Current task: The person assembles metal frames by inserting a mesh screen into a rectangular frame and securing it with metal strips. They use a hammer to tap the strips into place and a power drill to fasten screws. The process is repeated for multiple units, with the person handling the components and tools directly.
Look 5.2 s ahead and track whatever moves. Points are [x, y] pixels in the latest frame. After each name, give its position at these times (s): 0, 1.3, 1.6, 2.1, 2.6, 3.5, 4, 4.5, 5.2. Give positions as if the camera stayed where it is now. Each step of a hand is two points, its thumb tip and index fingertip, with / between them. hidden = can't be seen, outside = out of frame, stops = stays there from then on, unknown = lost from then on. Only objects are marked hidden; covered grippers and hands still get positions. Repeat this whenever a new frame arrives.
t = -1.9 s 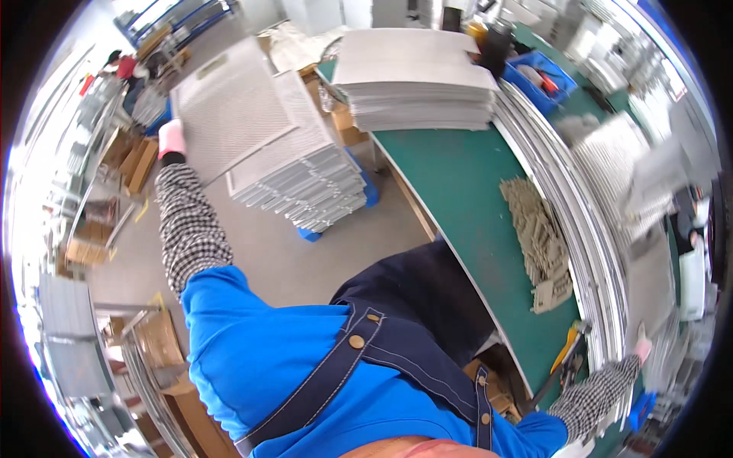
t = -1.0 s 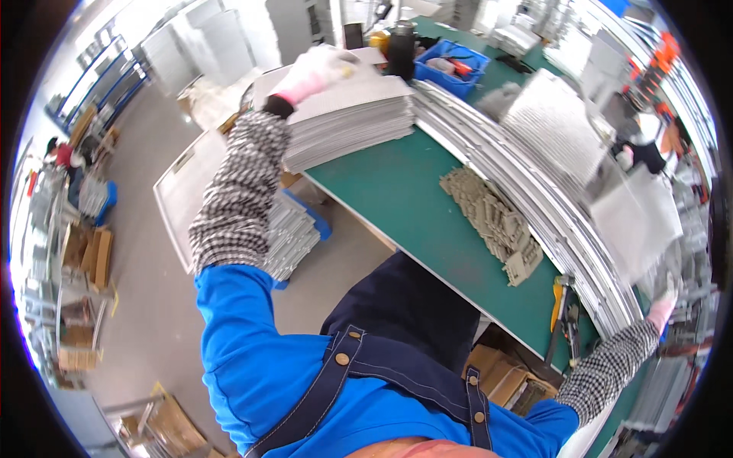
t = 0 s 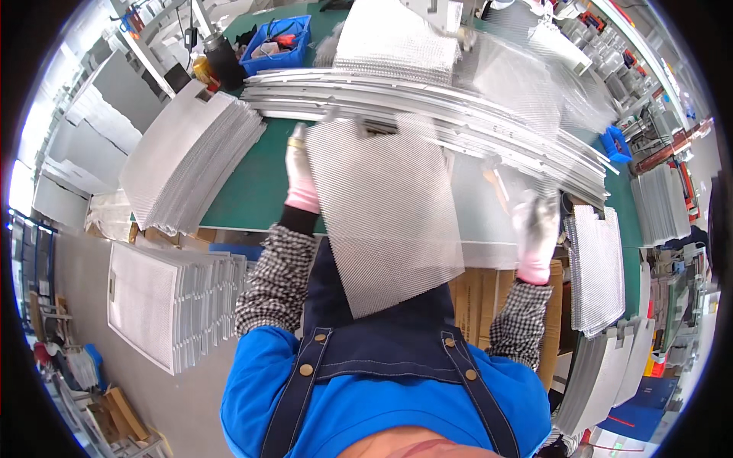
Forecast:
notched metal mesh sheet: [384, 215] [379, 223] [382, 224] [386, 228] [388, 231] [370, 223] [366, 223] [373, 224] [388, 225]
silver metal mesh sheet: [393, 38] [393, 38] [399, 33] [375, 80] [395, 241] hidden hidden hidden hidden
thin translucent mesh sheet: [518, 85] [518, 85] [518, 85] [518, 85] [518, 85] [529, 87] [523, 86] [514, 104] [392, 244]
left hand: [298, 125]/[329, 115] [301, 147]/[344, 138] [303, 148]/[345, 142] [309, 148]/[345, 146] [299, 145]/[355, 141] [303, 148]/[344, 144] [302, 148]/[343, 145] [302, 146]/[344, 144] [301, 145]/[354, 142]
right hand: [536, 201]/[543, 186] [485, 79]/[471, 78] [467, 30]/[456, 33] [436, 85]/[440, 67] [448, 241]/[443, 228] [556, 115]/[575, 120] [557, 113]/[562, 115] [553, 137]/[552, 127] [443, 228]/[440, 215]

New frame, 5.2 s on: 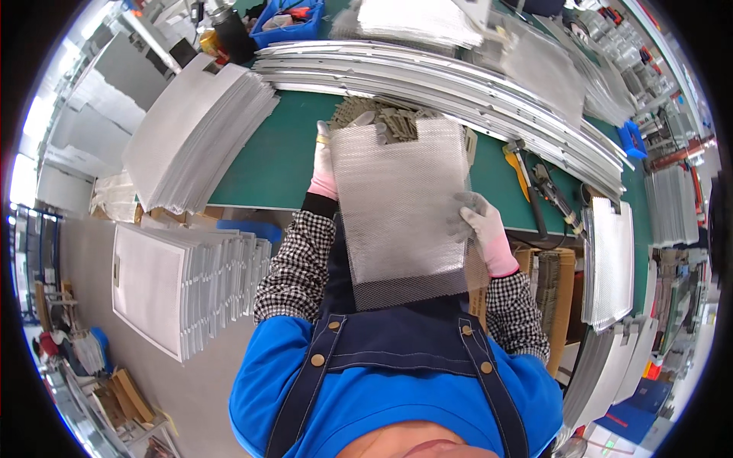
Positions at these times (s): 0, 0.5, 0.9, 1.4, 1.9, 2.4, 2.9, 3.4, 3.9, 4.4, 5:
notched metal mesh sheet: [401, 204] [382, 195] [385, 196] [390, 201] [399, 210] [384, 181] [410, 202] [429, 260] [418, 227] [418, 237] [424, 234]
coarse notched mesh sheet: [613, 260] [613, 260] [617, 255] [524, 200] [407, 221] hidden hidden hidden hidden hidden hidden
beige plastic handle plate: hidden hidden hidden hidden [463, 149] [463, 149] [463, 149] [463, 149] [504, 117] [438, 164] [439, 164]
left hand: [315, 119]/[370, 117] [304, 123]/[311, 123] [302, 122]/[326, 124] [304, 129]/[343, 127] [308, 123]/[365, 114] [269, 111]/[331, 91] [335, 167]/[365, 115] [343, 264]/[414, 207] [371, 158]/[401, 147] [356, 169]/[399, 153] [414, 184]/[402, 163]
right hand: [462, 208]/[457, 195] [576, 221]/[582, 215] [604, 253]/[616, 246] [577, 206]/[582, 192] [463, 197]/[460, 178] [449, 206]/[458, 172] [449, 243]/[448, 236] [473, 194]/[479, 180] [510, 125]/[507, 108] [458, 163]/[445, 145] [460, 165]/[451, 160]

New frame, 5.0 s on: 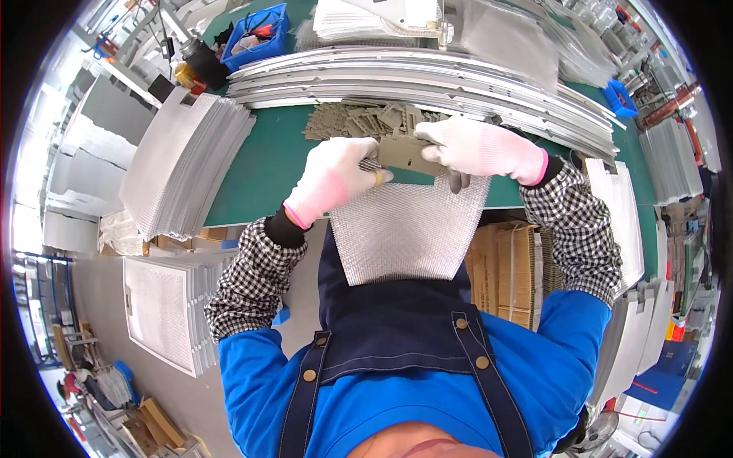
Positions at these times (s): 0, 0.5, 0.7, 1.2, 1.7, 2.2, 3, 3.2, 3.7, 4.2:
notched metal mesh sheet: [405, 227] [403, 220] [404, 222] [404, 212] [394, 209] [401, 211] [397, 211] [398, 212] [406, 220] [409, 217]
beige plastic handle plate: [409, 155] [403, 163] [401, 165] [402, 159] [390, 151] [408, 158] [422, 165] [425, 170] [433, 183] [415, 178]
aluminium frame strip: hidden hidden hidden hidden [427, 91] [424, 80] [350, 139] [350, 147] [394, 162] [414, 162]
left hand: [389, 178]/[375, 159] [369, 157]/[374, 147] [368, 155]/[372, 136] [354, 156]/[355, 124] [333, 150]/[337, 140] [339, 149]/[347, 146] [360, 155]/[359, 146] [363, 157]/[361, 154] [387, 172]/[381, 148] [342, 177]/[332, 157]
right hand: [430, 152]/[422, 148] [438, 164]/[424, 143] [437, 165]/[427, 151] [439, 147]/[432, 134] [508, 99]/[505, 96] [496, 87]/[500, 82] [393, 141]/[392, 129] [386, 153]/[385, 140] [427, 185]/[424, 162] [479, 176]/[485, 166]

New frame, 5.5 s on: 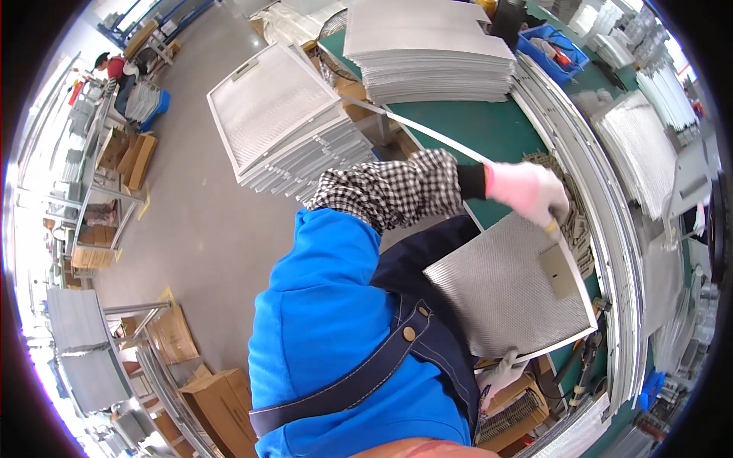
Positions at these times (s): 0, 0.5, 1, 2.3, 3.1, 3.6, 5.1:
notched metal mesh sheet: [512, 286] [607, 291] [586, 264] [584, 262] [507, 321] [500, 329] [549, 269]
beige plastic handle plate: [557, 273] [683, 302] [670, 262] [668, 258] [537, 378] [528, 390] [609, 298]
aluminium frame strip: [575, 273] [699, 293] [684, 251] [683, 255] [540, 388] [532, 399] [623, 302]
left hand: [554, 238]/[553, 223] [686, 226]/[676, 202] [605, 195]/[594, 188] [579, 201]/[583, 187] [555, 284]/[552, 272] [547, 276]/[539, 266] [487, 175]/[484, 176]
right hand: [516, 350]/[526, 345] [590, 360]/[607, 358] [587, 347]/[603, 337] [583, 345]/[601, 337] [575, 366]/[590, 352] [550, 313]/[559, 311] [528, 337]/[534, 329]

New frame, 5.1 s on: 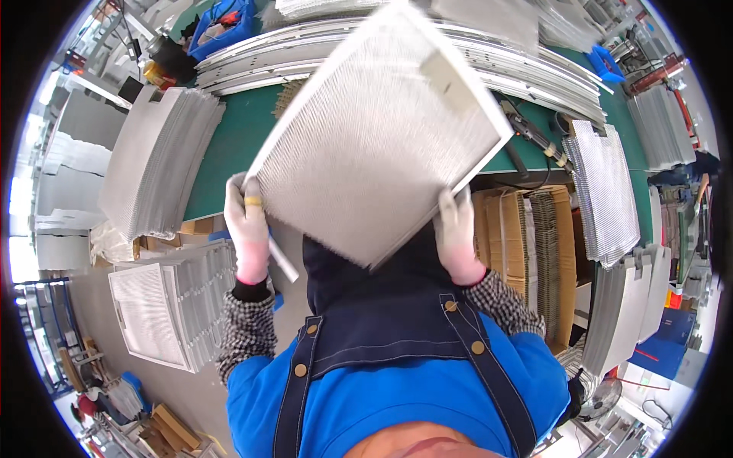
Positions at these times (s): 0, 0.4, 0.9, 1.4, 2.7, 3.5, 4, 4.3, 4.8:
notched metal mesh sheet: [376, 143] [381, 149] [352, 226] [330, 243] [340, 244] [372, 133] [359, 189] [366, 191] [405, 191]
beige plastic handle plate: [447, 82] [294, 130] [270, 259] [254, 281] [270, 289] [383, 208] [394, 250] [392, 252] [399, 252]
aluminium frame strip: [460, 66] [273, 115] [257, 267] [246, 290] [267, 303] [379, 217] [400, 254] stops
left hand: [250, 179]/[255, 178] [395, 254]/[399, 233] [295, 184]/[293, 170] [315, 191]/[317, 178] [359, 183]/[345, 171] [258, 104]/[275, 112] [353, 113]/[341, 76] [359, 131]/[349, 115] [357, 137]/[354, 120]
right hand: [443, 193]/[445, 177] [445, 112]/[434, 89] [407, 164]/[399, 149] [344, 173]/[340, 165] [475, 121]/[469, 127] [496, 79]/[482, 63] [378, 103]/[376, 95] [394, 116]/[384, 98] [390, 133]/[388, 116]

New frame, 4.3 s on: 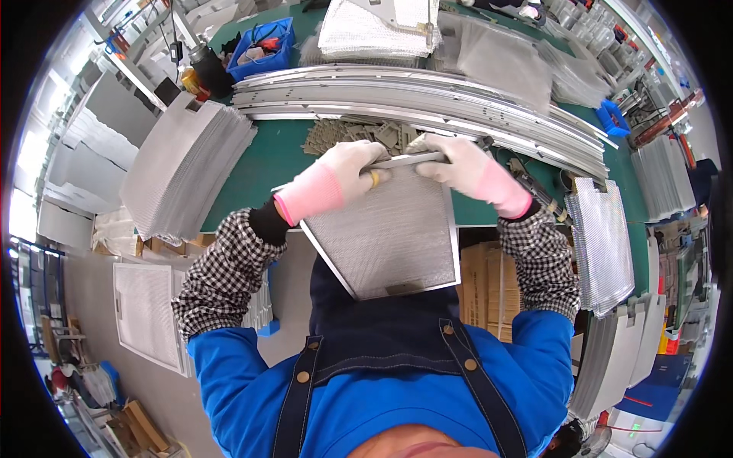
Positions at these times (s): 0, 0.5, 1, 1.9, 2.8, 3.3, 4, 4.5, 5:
notched metal mesh sheet: [387, 231] [421, 235] [418, 238] [413, 241] [416, 238] [316, 150] [295, 150] stops
beige plastic handle plate: [403, 289] [409, 289] [405, 288] [405, 289] [408, 289] [258, 156] [233, 161] stops
aluminium frame strip: [408, 293] [408, 294] [399, 292] [404, 293] [404, 294] [248, 156] [222, 162] stops
black-handled hammer: [488, 147] [488, 147] [488, 147] [488, 147] [488, 147] [488, 147] [427, 160] [426, 86] [456, 114]
left hand: [388, 176]/[381, 160] [386, 182]/[384, 166] [417, 175]/[391, 130] [363, 190]/[358, 170] [373, 182]/[372, 175] [400, 144]/[419, 121] [408, 126]/[384, 105] [411, 124]/[391, 111] [414, 121]/[390, 111]
right hand: [421, 167]/[413, 150] [414, 182]/[415, 167] [423, 184]/[425, 172] [396, 190]/[398, 173] [407, 192]/[414, 169] [419, 174]/[420, 158] [430, 135]/[425, 145] [440, 105]/[421, 85] [441, 114]/[443, 98]

